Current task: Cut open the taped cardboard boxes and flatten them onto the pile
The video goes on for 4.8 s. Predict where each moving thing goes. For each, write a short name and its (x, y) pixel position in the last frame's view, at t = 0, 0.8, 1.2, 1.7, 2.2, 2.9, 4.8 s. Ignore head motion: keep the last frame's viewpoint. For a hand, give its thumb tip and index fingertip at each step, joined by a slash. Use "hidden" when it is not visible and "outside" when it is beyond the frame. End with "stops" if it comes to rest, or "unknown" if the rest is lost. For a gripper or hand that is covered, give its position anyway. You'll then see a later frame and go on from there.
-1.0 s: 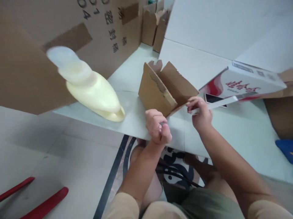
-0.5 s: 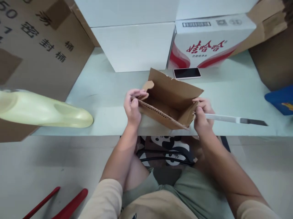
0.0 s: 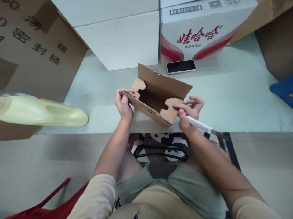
small brown cardboard box with torn seam: (158, 97) (156, 99) (158, 103) (156, 100) (155, 101) (158, 102) (150, 92)
white utility knife: (204, 127) (198, 120) (207, 125) (195, 116) (194, 117) (198, 108) (183, 104)
left hand: (125, 94)/(129, 94) (140, 94)/(146, 88) (137, 98)/(144, 92) stops
right hand: (179, 110)/(173, 106) (192, 118)/(171, 110) (202, 120)/(184, 105) (192, 113)/(172, 111) (189, 117)/(175, 106) (188, 106)/(176, 101) (178, 99)/(157, 96)

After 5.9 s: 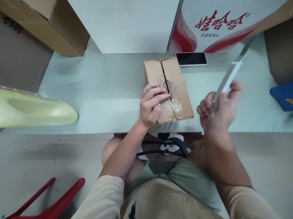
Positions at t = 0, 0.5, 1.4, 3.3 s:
white utility knife: (229, 78) (250, 90) (214, 77) (231, 109)
right hand: (221, 91)/(223, 86) (238, 112)/(252, 87) (198, 74)/(198, 71) (231, 102)/(201, 104)

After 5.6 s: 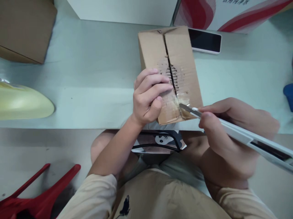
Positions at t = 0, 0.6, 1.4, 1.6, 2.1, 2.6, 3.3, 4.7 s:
small brown cardboard box with torn seam: (170, 74) (171, 74) (175, 74) (178, 73) (176, 71) (178, 57) (150, 78) (163, 124)
white utility knife: hidden (239, 138) (234, 111) (224, 94) (209, 99) (198, 111) outside (218, 116)
left hand: (160, 100)/(174, 90) (160, 100)/(171, 89) (172, 109)/(181, 91) (190, 133)/(194, 82) (187, 129)/(197, 77) (172, 103)/(166, 88) (100, 62)/(103, 55) (151, 81)/(150, 88)

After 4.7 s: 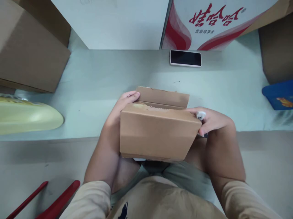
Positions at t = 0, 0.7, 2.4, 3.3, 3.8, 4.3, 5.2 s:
small brown cardboard box with torn seam: (158, 127) (155, 116) (151, 104) (164, 95) (157, 90) (157, 79) (129, 81)
white utility knife: (201, 116) (198, 105) (207, 95) (203, 96) (201, 97) (199, 100) (195, 108)
left hand: (145, 93)/(145, 98) (135, 86)/(142, 95) (117, 82)/(126, 82) (130, 84)/(136, 86) (118, 79)/(128, 78) (120, 81)/(129, 74) (81, 79)/(102, 71)
right hand: (199, 136)/(176, 122) (192, 115)/(183, 108) (195, 90)/(200, 95) (187, 95)/(188, 85) (194, 92)/(190, 87) (159, 110)/(163, 103) (189, 100)/(182, 96)

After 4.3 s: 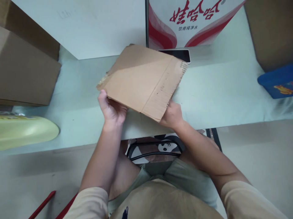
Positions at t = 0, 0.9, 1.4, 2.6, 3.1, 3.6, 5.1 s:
small brown cardboard box with torn seam: (143, 82) (113, 88) (135, 102) (194, 21) outside outside (249, 20)
white utility knife: (188, 99) (182, 108) (199, 85) (214, 88) outside outside hidden
left hand: (103, 89)/(113, 80) (59, 93)/(83, 81) (81, 95)/(102, 92) (80, 88)/(100, 82) (91, 90)/(106, 85) (108, 88)/(120, 88) outside
right hand: (150, 112)/(155, 105) (174, 100)/(169, 97) (181, 91)/(183, 84) (212, 78)/(194, 89) outside outside unknown

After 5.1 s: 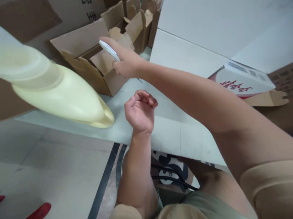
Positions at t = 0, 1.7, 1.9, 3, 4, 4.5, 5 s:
small brown cardboard box with clear tape: (96, 61) (163, 121) (171, 122) (176, 123) (170, 108) (183, 100) (177, 116)
white utility knife: hidden hidden (254, 161) (249, 152) (229, 151) (248, 157) (250, 155)
left hand: (130, 92)/(146, 99) (202, 98)/(196, 96) (199, 100)/(192, 102) (207, 114)/(205, 105) (181, 99)/(178, 99) (199, 111)/(189, 122) (200, 112)/(193, 115)

